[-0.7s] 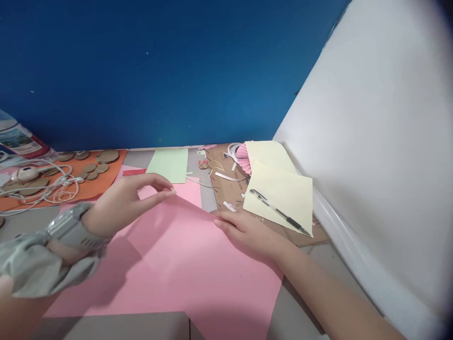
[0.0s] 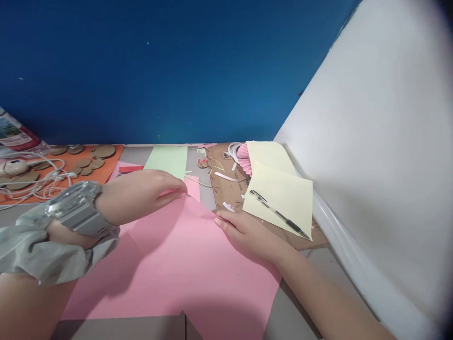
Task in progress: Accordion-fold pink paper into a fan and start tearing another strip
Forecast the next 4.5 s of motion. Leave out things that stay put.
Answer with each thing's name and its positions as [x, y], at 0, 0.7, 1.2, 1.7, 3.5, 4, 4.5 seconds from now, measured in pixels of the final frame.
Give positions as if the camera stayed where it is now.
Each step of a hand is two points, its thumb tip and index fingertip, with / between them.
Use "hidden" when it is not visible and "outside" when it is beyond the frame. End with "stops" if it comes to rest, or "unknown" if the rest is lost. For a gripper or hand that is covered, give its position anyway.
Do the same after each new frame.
pink paper sheet: [205, 264] [213, 280] [216, 279] [219, 274] [158, 236] [125, 217] [153, 223]
left hand: [182, 191]/[182, 198] [196, 219]/[194, 226] [210, 215]/[205, 213] [220, 204]/[210, 209] [137, 147]/[126, 160] unknown
right hand: [220, 217]/[223, 231] [217, 225]/[223, 239] [218, 220]/[225, 233] [224, 208]/[221, 211] [220, 218]/[223, 224] [220, 219]/[224, 226] [237, 197]/[231, 196]

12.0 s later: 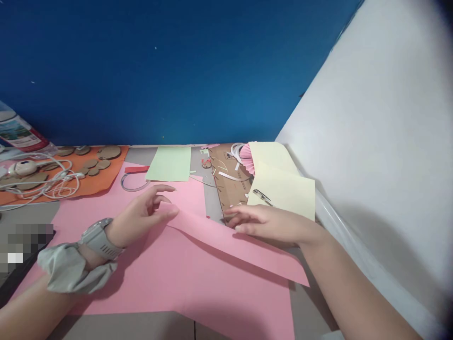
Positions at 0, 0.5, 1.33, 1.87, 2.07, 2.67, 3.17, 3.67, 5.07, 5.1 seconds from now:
pink paper sheet: [212, 269] [221, 285] [204, 253] [213, 229] [214, 243] [214, 250] [219, 241] [217, 237] [214, 232] [214, 231]
left hand: [175, 210]/[174, 191] [182, 215]/[179, 224] [154, 195]/[158, 200] [155, 194]/[156, 202] [161, 196]/[161, 204] [177, 213]/[184, 211] [176, 211]/[179, 211] [172, 209]/[174, 210] [160, 195]/[158, 204] [160, 195]/[157, 204]
right hand: [237, 227]/[225, 214] [212, 233]/[232, 241] [222, 212]/[239, 224] [281, 180]/[289, 193] [258, 170]/[257, 175] [203, 209]/[196, 219] [214, 204]/[211, 209] [212, 198]/[219, 204] [205, 192]/[206, 197] [206, 191]/[207, 196]

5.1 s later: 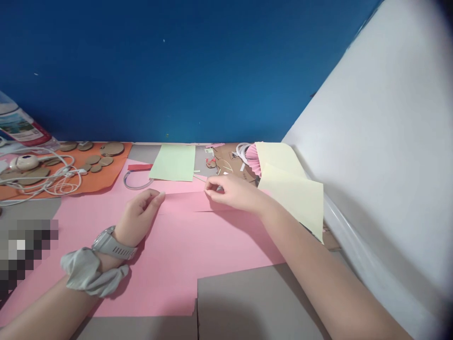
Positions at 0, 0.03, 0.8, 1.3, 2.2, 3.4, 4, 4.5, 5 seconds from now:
pink paper sheet: [219, 234] [220, 234] [201, 220] [204, 221] [201, 219] [206, 219] [212, 235] [210, 229] [212, 229]
left hand: [164, 194]/[161, 203] [164, 194]/[160, 203] [152, 187]/[151, 193] [155, 189]/[153, 194] [151, 186]/[150, 192] [156, 189]/[154, 195] [163, 192]/[169, 192] [155, 187]/[170, 192] [157, 190]/[172, 191]
right hand: [211, 192]/[212, 197] [212, 192]/[212, 197] [241, 175]/[243, 180] [236, 180]/[238, 186] [252, 176]/[253, 181] [262, 176]/[264, 180] [212, 211]/[191, 193] [207, 205]/[194, 189] [197, 205]/[185, 189]

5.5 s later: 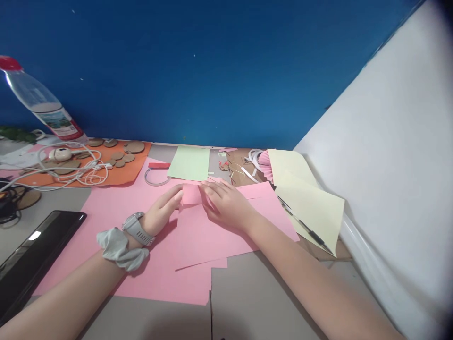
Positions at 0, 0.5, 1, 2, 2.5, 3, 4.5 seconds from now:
pink paper sheet: [226, 229] [230, 230] [229, 227] [228, 239] [227, 242] [225, 246] [232, 233]
left hand: [185, 192]/[193, 187] [187, 197]/[191, 187] [194, 205]/[191, 187] [189, 194]/[176, 211] [192, 202]/[189, 203] [187, 196]/[180, 200] [184, 194]/[178, 201]
right hand: [209, 202]/[197, 187] [202, 211]/[197, 189] [215, 196]/[204, 190] [227, 180]/[225, 178] [226, 183]/[229, 190] [217, 217]/[211, 191] [271, 187]/[287, 192]

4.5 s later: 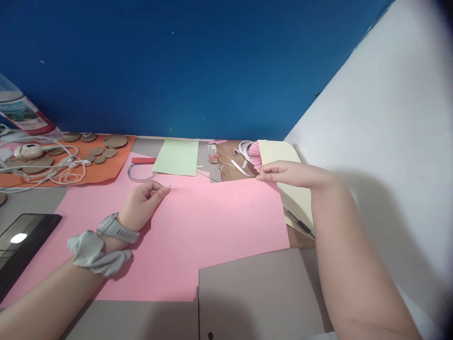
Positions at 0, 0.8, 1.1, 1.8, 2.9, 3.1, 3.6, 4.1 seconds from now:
pink paper sheet: [219, 225] [218, 231] [210, 209] [221, 234] [195, 250] stops
left hand: [169, 188]/[163, 196] [159, 184]/[155, 196] [165, 185]/[165, 190] [183, 208]/[184, 202] [200, 192]/[191, 200] [200, 191]/[195, 202] [199, 190]/[198, 201] [200, 192]/[199, 201]
right hand: [258, 176]/[274, 180] [218, 202]/[234, 196] [225, 188]/[238, 185] [223, 190]/[237, 184] [204, 187]/[205, 190] stops

